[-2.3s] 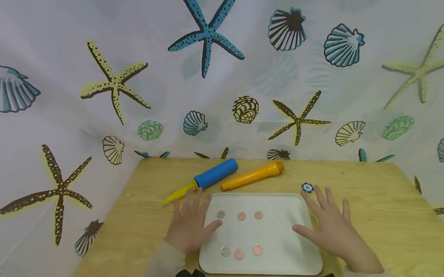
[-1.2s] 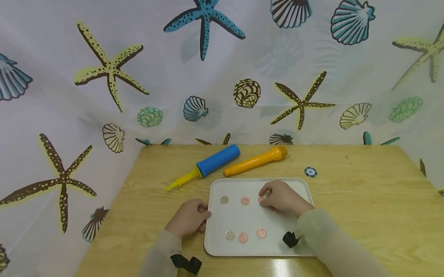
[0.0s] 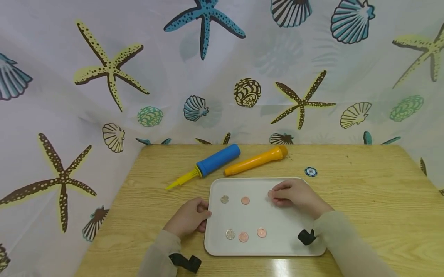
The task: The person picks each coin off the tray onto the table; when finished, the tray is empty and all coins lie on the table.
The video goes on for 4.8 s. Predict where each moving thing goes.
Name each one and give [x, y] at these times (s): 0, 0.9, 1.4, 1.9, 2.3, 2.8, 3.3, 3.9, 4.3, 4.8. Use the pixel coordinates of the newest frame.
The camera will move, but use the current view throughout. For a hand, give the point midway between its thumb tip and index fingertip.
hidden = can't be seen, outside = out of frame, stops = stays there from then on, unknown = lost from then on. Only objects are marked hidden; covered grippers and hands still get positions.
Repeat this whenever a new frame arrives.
copper coin: [271, 195] [323, 194] [322, 199] stops
copper coin: [245, 200] [245, 200] [245, 200] [245, 200] [245, 200] [245, 200] [245, 201] [245, 201] [253, 199] [288, 190]
right hand: [255, 187] [300, 186] [301, 192] [299, 192] [274, 190] [241, 194] [231, 195] [231, 194] [238, 190] [269, 181]

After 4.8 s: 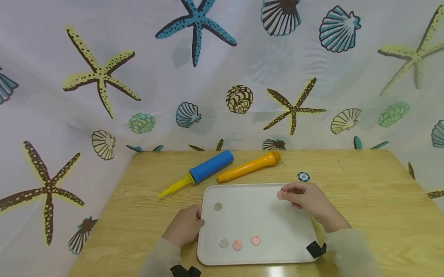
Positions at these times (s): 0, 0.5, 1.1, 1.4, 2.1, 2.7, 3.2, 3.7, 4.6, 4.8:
copper coin: [281, 195] [320, 197] [329, 203] stops
right hand: [262, 187] [295, 188] [307, 194] [306, 194] [300, 191] [244, 194] [213, 200] [208, 202] stops

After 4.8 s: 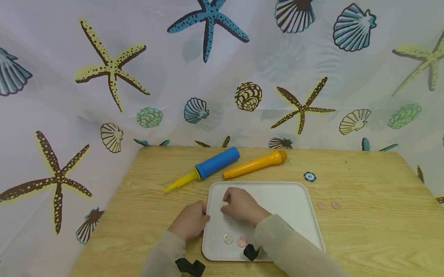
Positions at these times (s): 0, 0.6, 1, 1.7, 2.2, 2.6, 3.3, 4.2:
silver coin: [225, 205] [230, 206] [254, 198] [314, 192] [350, 202] [353, 202] stops
right hand: [212, 199] [219, 196] [240, 190] [294, 184] [325, 192] [329, 193] [328, 192] [276, 196]

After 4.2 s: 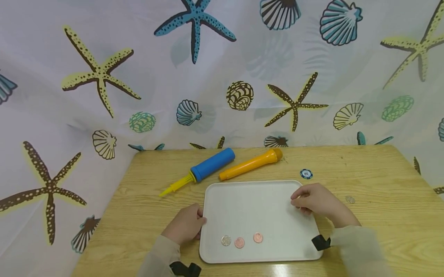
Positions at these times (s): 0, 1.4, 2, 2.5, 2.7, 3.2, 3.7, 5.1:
copper coin: [258, 238] [257, 238] [256, 238] [257, 237] [257, 237] [260, 233] [284, 225] [322, 229]
right hand: [272, 195] [240, 225] [241, 228] [242, 227] [243, 227] [245, 222] [266, 214] [299, 217]

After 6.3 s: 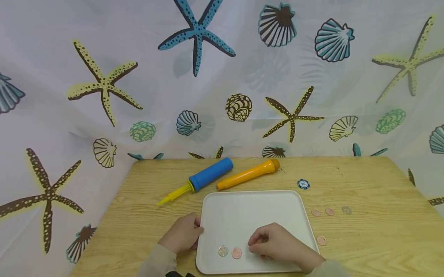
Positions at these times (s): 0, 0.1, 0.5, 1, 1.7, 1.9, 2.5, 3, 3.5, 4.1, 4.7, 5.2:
copper coin: [237, 252] [237, 252] [237, 252] [237, 253] [242, 254] [248, 252] [307, 235] [334, 232] [337, 234] stops
right hand: [235, 236] [230, 236] [223, 239] [222, 242] [226, 242] [234, 238] [286, 222] [311, 221] [313, 222] [285, 218] [227, 236] [210, 238]

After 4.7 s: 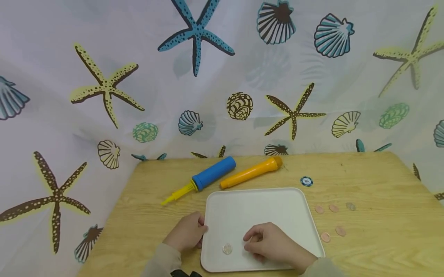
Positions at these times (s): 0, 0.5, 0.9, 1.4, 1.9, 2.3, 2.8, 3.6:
silver coin: [228, 249] [228, 249] [228, 249] [230, 251] [232, 252] [232, 252] [230, 251] [293, 232]
right hand: [230, 233] [214, 236] [213, 241] [216, 243] [218, 242] [219, 243] [218, 240] [278, 220]

